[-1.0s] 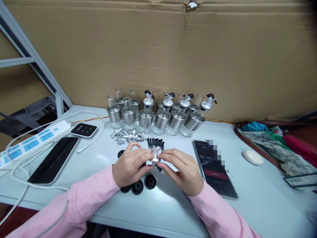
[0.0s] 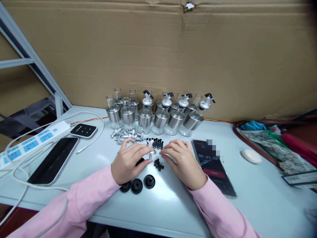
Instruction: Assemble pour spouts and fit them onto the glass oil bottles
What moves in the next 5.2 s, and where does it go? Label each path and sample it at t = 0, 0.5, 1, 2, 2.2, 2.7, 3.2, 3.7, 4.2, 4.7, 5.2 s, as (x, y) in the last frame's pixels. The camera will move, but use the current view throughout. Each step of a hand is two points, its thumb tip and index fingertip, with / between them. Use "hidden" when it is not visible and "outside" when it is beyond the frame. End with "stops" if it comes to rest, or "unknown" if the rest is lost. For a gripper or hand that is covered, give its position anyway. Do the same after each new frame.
silver pour spout: (151, 152) (152, 155) (154, 157) (157, 157) (158, 158) (159, 158) (161, 160) (165, 156) (167, 155) (168, 153) (165, 162)
small black spout tip cap: hidden hidden (161, 159) (163, 150) (164, 150) (166, 152) (166, 154) (172, 149) (174, 146) (175, 145) (168, 153)
black ribbed rubber stopper: (140, 162) (140, 162) (140, 162) hidden hidden hidden hidden hidden (143, 163) (145, 157) (148, 153)
left hand: (150, 159)/(153, 151) (152, 161)/(154, 154) (153, 165)/(155, 156) (153, 167)/(159, 159) (153, 167)/(160, 160) (154, 167)/(160, 161) (156, 170)/(161, 164) (150, 171)/(160, 157) (138, 162)/(142, 165) (142, 154)/(144, 157) (143, 151)/(144, 154)
right hand: (162, 154)/(160, 156) (167, 166)/(164, 165) (164, 162)/(161, 162) (166, 151)/(165, 150) (165, 152)/(165, 150) (167, 148)/(156, 152) (167, 151)/(158, 156) (171, 146)/(162, 150) (174, 143)/(166, 147) (175, 143)/(167, 147) (167, 150)/(160, 156)

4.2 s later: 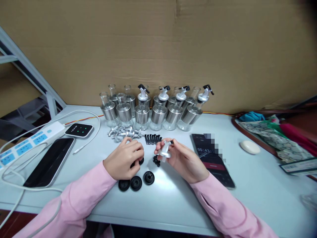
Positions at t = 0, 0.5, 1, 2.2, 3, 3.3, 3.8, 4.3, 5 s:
silver pour spout: (165, 151) (166, 149) (163, 158) (167, 152) (159, 146) (159, 147) (154, 149) (155, 147) (157, 147)
small black spout tip cap: (172, 141) (173, 140) (166, 149) (172, 142) (169, 142) (168, 143) hidden hidden hidden
black ribbed rubber stopper: (141, 160) (143, 154) (145, 151) (151, 150) (152, 153) (152, 156) (153, 156) (155, 154) (156, 155)
left hand: (136, 160)/(140, 162) (140, 151)/(141, 154) (140, 149)/(141, 151) (145, 153)/(147, 153) (145, 156)/(147, 154) (146, 159)/(158, 151) (148, 155)/(152, 151) (86, 158)/(77, 169) (90, 161)/(86, 173)
right hand: (172, 139)/(164, 143) (172, 138)/(165, 142) (165, 146)/(158, 152) (170, 139)/(165, 144) (169, 141)/(165, 141) (168, 142)/(162, 142) (149, 165)/(151, 147) (153, 161)/(153, 146) (154, 160)/(155, 145)

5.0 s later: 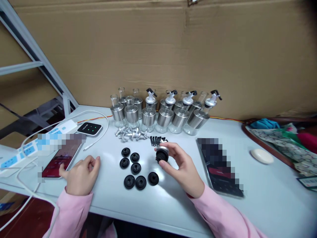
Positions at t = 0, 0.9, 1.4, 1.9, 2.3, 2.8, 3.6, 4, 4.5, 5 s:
left hand: (98, 158)/(94, 169) (155, 159)/(153, 154) (89, 165)/(81, 178) (91, 166)/(82, 178) (98, 170)/(92, 183) (164, 169)/(168, 149) (155, 160)/(158, 150) (155, 162)/(157, 151) (159, 162)/(156, 152) (154, 163)/(156, 156)

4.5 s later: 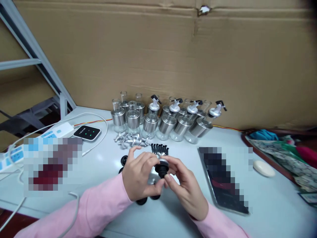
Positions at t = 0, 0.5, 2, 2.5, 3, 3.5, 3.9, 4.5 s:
silver pour spout: (162, 161) (162, 162) (161, 166) (163, 166) (160, 165) (160, 171) (165, 161) (160, 158)
black ribbed rubber stopper: (162, 169) (162, 170) (161, 175) (162, 172) (160, 172) (161, 180) (165, 171) (160, 167)
left hand: (164, 176)/(161, 164) (158, 176)/(159, 167) (156, 180)/(156, 173) (160, 178)/(165, 163) (158, 179)/(154, 174) (155, 182)/(150, 183) (163, 175)/(161, 168) (164, 172)/(164, 158)
right hand: (164, 172)/(161, 158) (163, 174)/(162, 162) (166, 184)/(162, 170) (168, 178)/(166, 165) (167, 178)/(161, 165) (167, 184)/(158, 172) (169, 176)/(169, 165) (176, 163)/(168, 155)

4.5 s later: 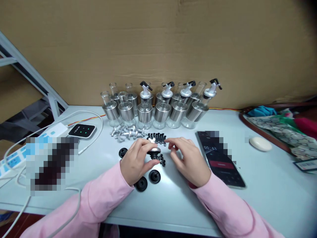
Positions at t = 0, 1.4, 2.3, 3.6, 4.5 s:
silver pour spout: (154, 147) (152, 155) (155, 158) (154, 164) (167, 144)
black ribbed rubber stopper: (155, 155) (148, 162) (150, 165) (148, 170) (158, 144)
black spout lever: (165, 140) (163, 144) (161, 153) (161, 155) (175, 139)
left hand: (159, 160)/(158, 146) (149, 163)/(160, 142) (148, 165)/(162, 145) (150, 168)/(161, 140) (125, 108)/(112, 90)
right hand: (172, 150)/(163, 144) (166, 150)/(170, 151) (160, 161)/(168, 161) (163, 165)/(154, 155) (177, 141)/(171, 138)

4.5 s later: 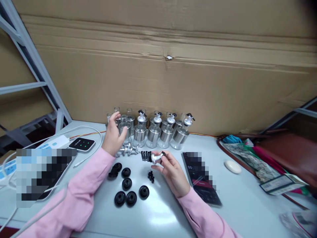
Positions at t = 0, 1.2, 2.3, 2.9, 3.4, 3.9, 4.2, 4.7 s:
silver pour spout: (156, 159) (170, 161) (150, 137) (145, 146) (146, 142) (124, 112) (127, 117) (127, 116)
black ribbed rubber stopper: (149, 158) (169, 166) (143, 142) (140, 150) (138, 148) hidden hidden hidden
black spout lever: (162, 155) (170, 153) (156, 128) (146, 136) (147, 135) (124, 105) (127, 110) (126, 110)
glass oil bottle with steel sleeve: (125, 130) (145, 157) (142, 161) (142, 162) (141, 159) (124, 127) (127, 130) (125, 131)
left hand: (127, 127)/(120, 114) (152, 142)/(151, 135) (146, 156)/(137, 133) (146, 158)/(141, 142) (131, 144)/(129, 132) unknown
right hand: (163, 156)/(159, 154) (173, 152)/(167, 150) (150, 132)/(149, 126) (145, 140)/(137, 134) (145, 137)/(136, 132) (120, 107)/(117, 104) (123, 112)/(121, 109) (90, 189)/(97, 172)

